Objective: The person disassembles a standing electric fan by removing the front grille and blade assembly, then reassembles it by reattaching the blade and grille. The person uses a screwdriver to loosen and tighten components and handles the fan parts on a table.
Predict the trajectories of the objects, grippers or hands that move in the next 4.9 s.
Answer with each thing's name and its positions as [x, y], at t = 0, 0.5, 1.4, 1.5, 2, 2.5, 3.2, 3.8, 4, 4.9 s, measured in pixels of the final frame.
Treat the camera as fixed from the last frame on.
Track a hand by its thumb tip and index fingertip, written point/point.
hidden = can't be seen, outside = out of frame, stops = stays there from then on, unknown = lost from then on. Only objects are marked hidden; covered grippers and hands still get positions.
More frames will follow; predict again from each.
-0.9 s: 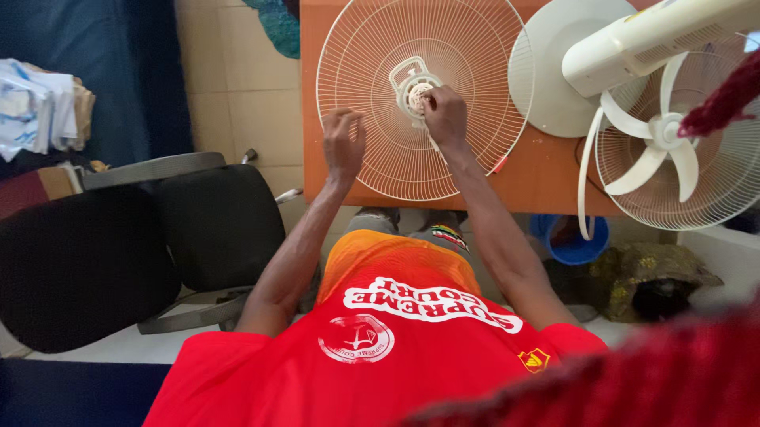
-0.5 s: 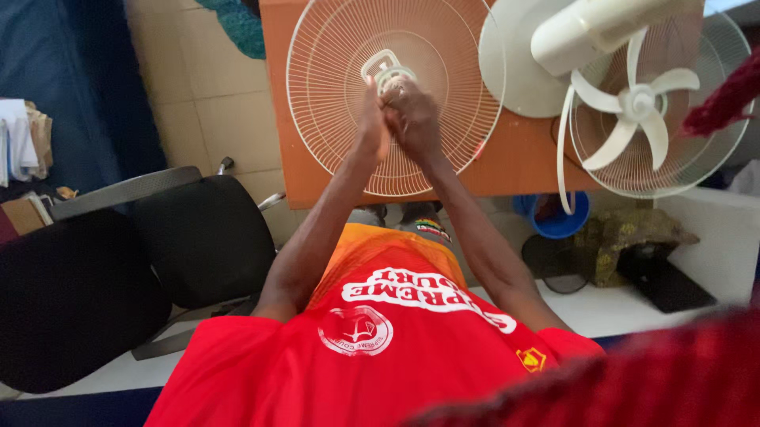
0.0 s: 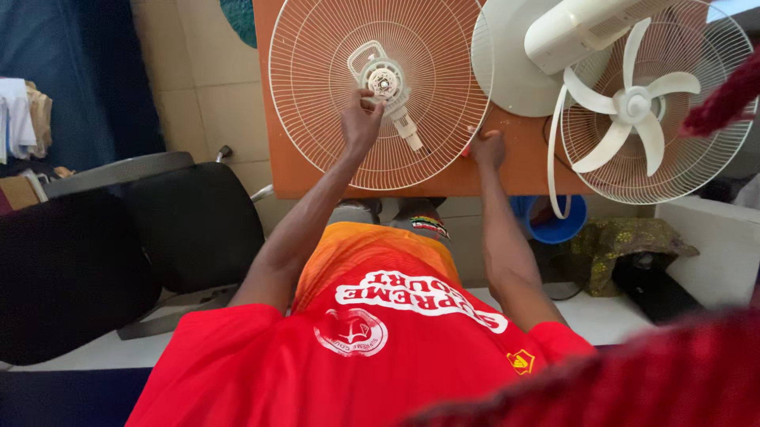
white fan grille with motor housing: [381, 81] [391, 74] [400, 70] [400, 69] [407, 77] [399, 91] [393, 91] [379, 94] [376, 99] [373, 95]
red-handled screwdriver: [471, 142] [492, 143] [480, 132] [480, 130] [482, 144] [478, 151] [511, 124] [486, 123] [478, 124] [475, 133]
left hand: [381, 107]/[371, 96] [394, 78]/[390, 72] [399, 72]/[391, 64] [398, 68]/[391, 57] [385, 76]/[382, 64] [392, 93]/[395, 107] [380, 108]/[383, 120] [361, 95]/[365, 108] [361, 94]/[353, 106] [335, 99]/[353, 99]
right hand: [468, 125]/[485, 134] [489, 121]/[490, 129] [476, 109]/[474, 109] [476, 109]/[472, 106] [480, 120]/[479, 117] [475, 132]/[474, 128] [498, 117]/[491, 121] [477, 119]/[483, 118] [476, 118]/[489, 113] [422, 132]/[413, 121]

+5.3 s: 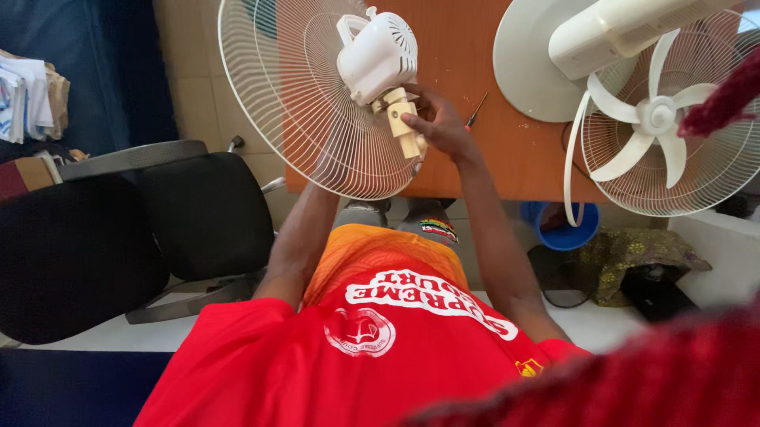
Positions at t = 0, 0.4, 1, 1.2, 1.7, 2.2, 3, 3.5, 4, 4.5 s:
white fan grille with motor housing: [338, 74] [356, 67] [372, 89] [360, 93] [379, 85] [382, 81] [390, 76] [389, 74] [385, 76] [395, 77]
red-handled screwdriver: [473, 119] [473, 119] [473, 119] [473, 119] [473, 119] [473, 119] [480, 122] [438, 134] [449, 158] [506, 75]
left hand: [331, 112]/[356, 108] [328, 108]/[356, 102] [286, 120]/[316, 114] [269, 127]/[299, 114] [310, 107]/[288, 111] [365, 118]/[363, 118] [377, 109]/[370, 116] [370, 111]/[366, 119] [373, 87]/[337, 60] [379, 101]/[383, 41]
right hand: [405, 117]/[405, 87] [411, 112]/[419, 80] [388, 128]/[399, 99] [373, 135]/[383, 107] [374, 129]/[387, 101] [397, 127]/[391, 111] [472, 122]/[480, 125] [428, 128]/[427, 129] [443, 139]/[438, 148] [492, 65]/[492, 66]

